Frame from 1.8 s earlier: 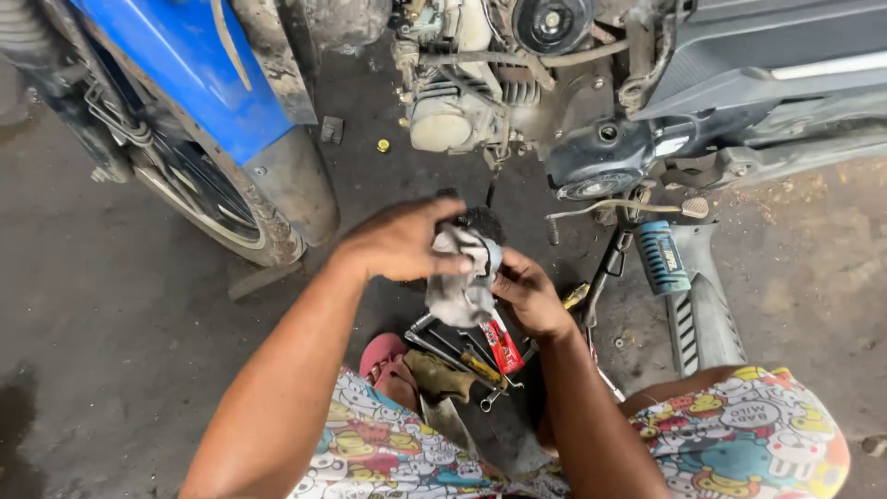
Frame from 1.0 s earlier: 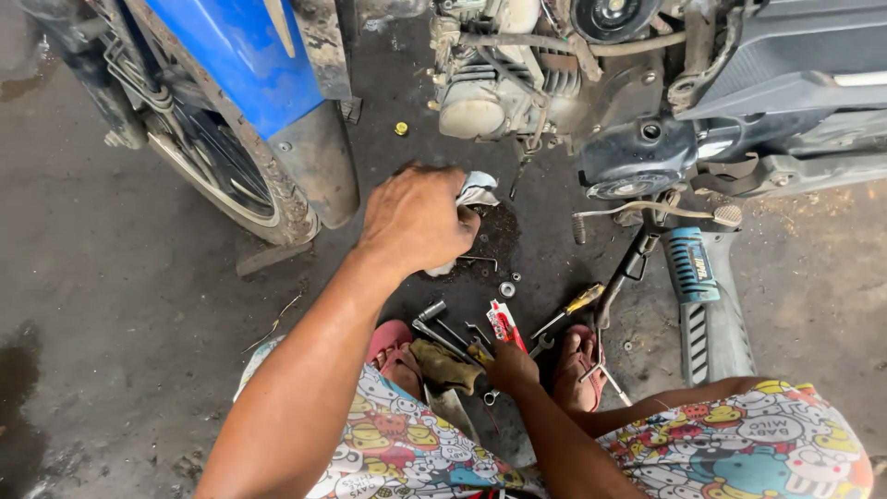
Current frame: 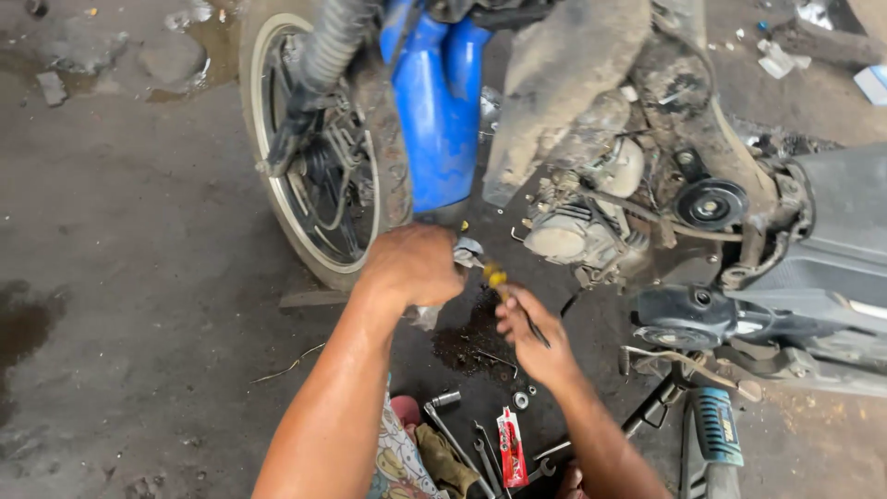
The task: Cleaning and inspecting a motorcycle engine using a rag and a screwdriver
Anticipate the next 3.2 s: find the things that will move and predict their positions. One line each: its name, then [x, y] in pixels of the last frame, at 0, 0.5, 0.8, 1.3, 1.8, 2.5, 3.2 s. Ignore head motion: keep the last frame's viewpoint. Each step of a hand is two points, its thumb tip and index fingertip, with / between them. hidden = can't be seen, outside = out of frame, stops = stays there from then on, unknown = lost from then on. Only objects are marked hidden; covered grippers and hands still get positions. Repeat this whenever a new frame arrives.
grey-white rag: [464, 255] [487, 277] [500, 287] [508, 285] [519, 289] stops
yellow-handled screwdriver: [507, 294] [534, 227] [549, 189] hidden hidden hidden hidden
left hand: [457, 275]/[451, 267] [475, 300]/[469, 294] [480, 308]/[476, 298] [484, 307]/[487, 302] [492, 307]/[489, 308] stops
right hand: [508, 306]/[501, 292] [518, 227]/[502, 219] [505, 227]/[507, 206] [509, 231]/[503, 224] [515, 220]/[501, 207] [511, 216]/[509, 208] [520, 221]/[516, 217]

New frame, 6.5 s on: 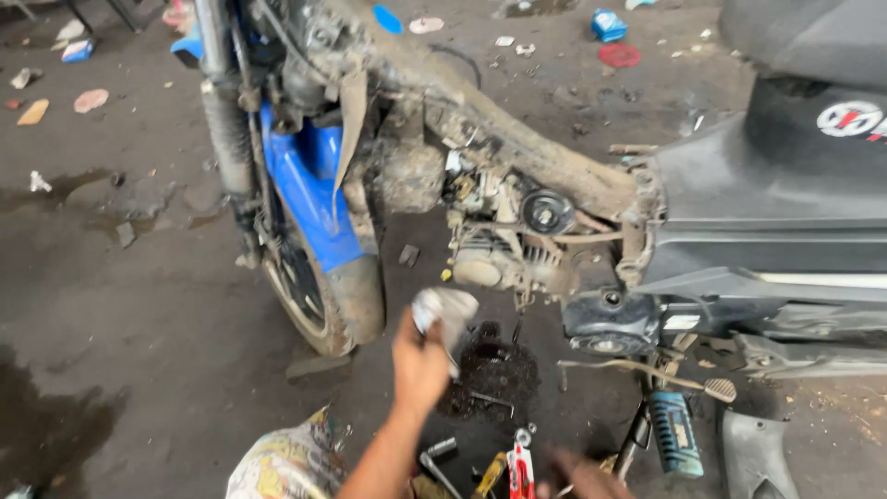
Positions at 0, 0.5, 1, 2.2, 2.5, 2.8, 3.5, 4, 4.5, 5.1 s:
grey-white rag: [443, 313] [628, 455] [450, 391] [434, 351] [425, 359] [412, 429] [446, 359] [458, 374] [460, 363] [450, 408]
round silver engine cap: [523, 437] [523, 437] [523, 437] [534, 426] [479, 405] [442, 388] [466, 375] [486, 374] [498, 379] [507, 386]
left hand: [435, 321]/[437, 301] outside [461, 431]/[450, 411] [421, 368]/[423, 357] [422, 364]/[432, 357] [431, 371]/[439, 377] [440, 363]/[456, 362] [447, 349]/[454, 335] [449, 390]/[468, 385] [460, 405]/[481, 377]
right hand: [543, 481]/[541, 444] [630, 470]/[659, 445] [593, 429]/[583, 422] [524, 422]/[537, 424] [477, 404]/[485, 390] [468, 391]/[467, 370] [455, 395]/[473, 370] [472, 390]/[493, 375] [492, 403]/[509, 379] [486, 406]/[511, 373]

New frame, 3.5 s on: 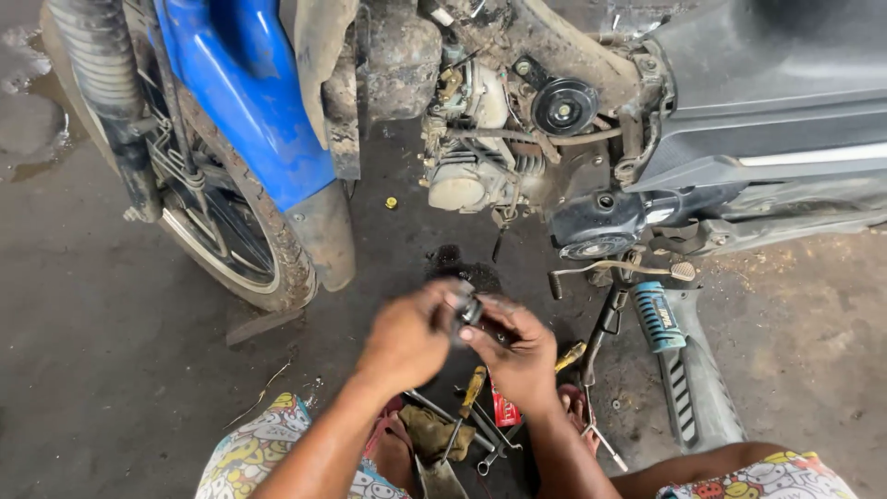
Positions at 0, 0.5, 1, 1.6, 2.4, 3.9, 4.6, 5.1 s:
grey-white rag: [455, 298] [471, 312] [473, 299] [481, 349] [460, 376] [479, 321] stops
round silver engine cap: [468, 309] [493, 304] [507, 307] [521, 313] [490, 322] [601, 256] [602, 253] hidden
left hand: [452, 303]/[463, 298] [456, 287]/[456, 270] [467, 330]/[486, 321] [491, 344]/[509, 311] [469, 335]/[492, 321] [473, 311]/[492, 297] [455, 308]/[483, 285] [452, 316]/[472, 305]
right hand: [462, 332]/[478, 303] [484, 324]/[506, 304] [513, 334]/[528, 306] [514, 339]/[531, 300] [484, 347]/[507, 313] [589, 251]/[602, 256] [597, 249]/[591, 271] [550, 385]/[550, 352]

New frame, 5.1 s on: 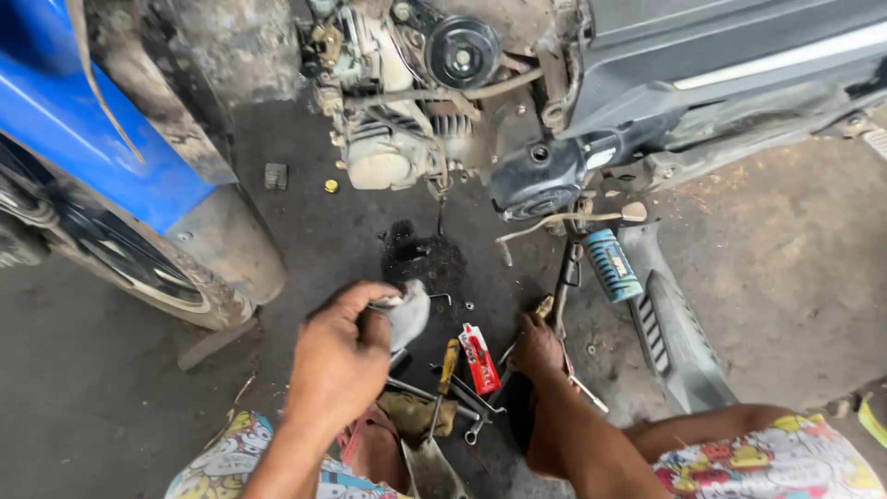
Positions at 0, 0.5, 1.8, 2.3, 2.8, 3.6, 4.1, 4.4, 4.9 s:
grey-white rag: [405, 313] [412, 304] [547, 299] [556, 299] [562, 296] [571, 295] [565, 288] [564, 283] [569, 282]
yellow-handled flat screwdriver: [543, 309] hidden [728, 350] [722, 356] [743, 386] [652, 394] [671, 365] [660, 330] [665, 349]
left hand: [378, 315]/[400, 298] [399, 313]/[410, 302] [559, 239]/[566, 246] [565, 238]/[566, 241] [568, 237]/[571, 242] [560, 227]/[563, 243] [558, 231]/[566, 235] stops
right hand: [520, 346]/[516, 313] [519, 345]/[511, 333] [575, 334]/[589, 294] [591, 320]/[583, 300] [580, 331]/[609, 310] [604, 320]/[576, 321] [600, 318]/[590, 342] [586, 302]/[584, 294] [597, 294]/[579, 317]

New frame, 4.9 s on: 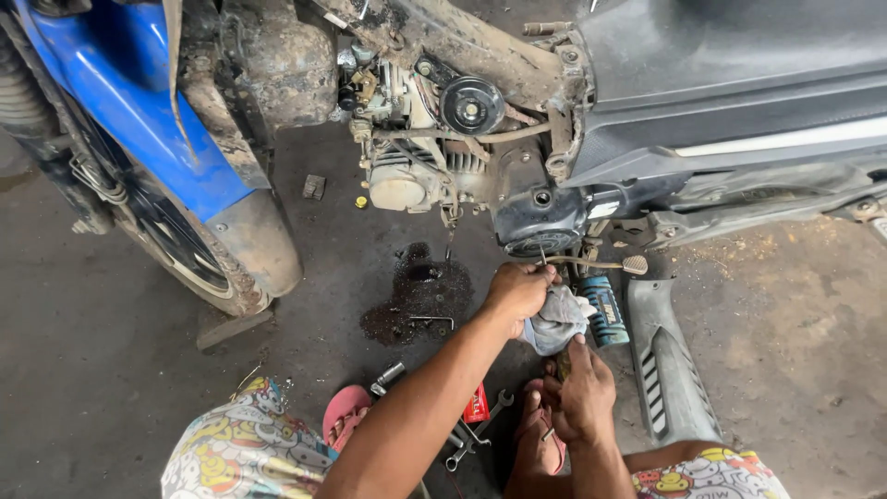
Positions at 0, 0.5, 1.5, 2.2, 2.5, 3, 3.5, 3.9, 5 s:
grey-white rag: [557, 319] [368, 343] [342, 352] [386, 365] [408, 371] [449, 383] [526, 243] [540, 251] [540, 257]
yellow-handled flat screwdriver: [561, 360] [453, 313] [488, 385] [468, 314] [465, 337] [527, 327] [705, 154] [713, 175] [630, 139]
small metal plug: hidden [456, 340] [456, 340] [450, 313] [449, 320] [445, 365] [561, 193] hidden hidden
left hand: [555, 268]/[562, 278] [399, 282]/[384, 285] [370, 306]/[374, 299] [369, 318]/[395, 304] [362, 314]/[380, 327] [475, 350]/[483, 338] [536, 193]/[540, 183] [548, 199]/[550, 189] [545, 202]/[544, 179]
right hand: [580, 333]/[560, 352] [469, 336]/[475, 309] [478, 406]/[497, 394] [458, 327]/[475, 323] [460, 350]/[460, 357] [495, 334]/[502, 342] [710, 193]/[734, 149] [697, 176]/[760, 149] [607, 151]/[662, 73]

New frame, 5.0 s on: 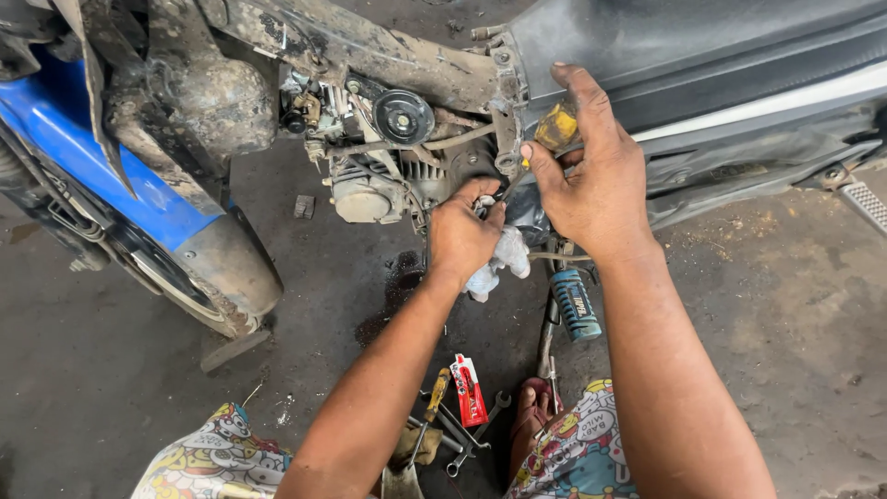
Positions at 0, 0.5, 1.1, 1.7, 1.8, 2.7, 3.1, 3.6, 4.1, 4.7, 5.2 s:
grey-white rag: [502, 261] [498, 260] [499, 259] [492, 260] [488, 257] [311, 355] [310, 369] hidden hidden [312, 358] [315, 355]
yellow-handled flat screwdriver: [549, 139] [532, 120] [523, 114] [506, 122] [507, 121] [507, 119] [511, 110] [515, 121] [528, 99] [527, 98] [506, 105]
left hand: [500, 206]/[497, 184] [500, 207]/[501, 185] [499, 206]/[502, 187] [495, 210]/[499, 184] [489, 204]/[495, 180] [325, 303]/[334, 290] [324, 317]/[338, 304] [324, 317]/[333, 300] [328, 310]/[334, 293] [329, 318]/[337, 301] [328, 318]/[339, 303]
right hand: [532, 153]/[565, 72] [507, 131]/[540, 62] [491, 127]/[529, 56] [502, 103]/[504, 58] [475, 115]/[493, 63] [481, 101]/[491, 51] [477, 102]/[513, 35] [506, 88]/[507, 33] [490, 87]/[521, 12] [500, 89]/[524, 22] [482, 97]/[497, 37]

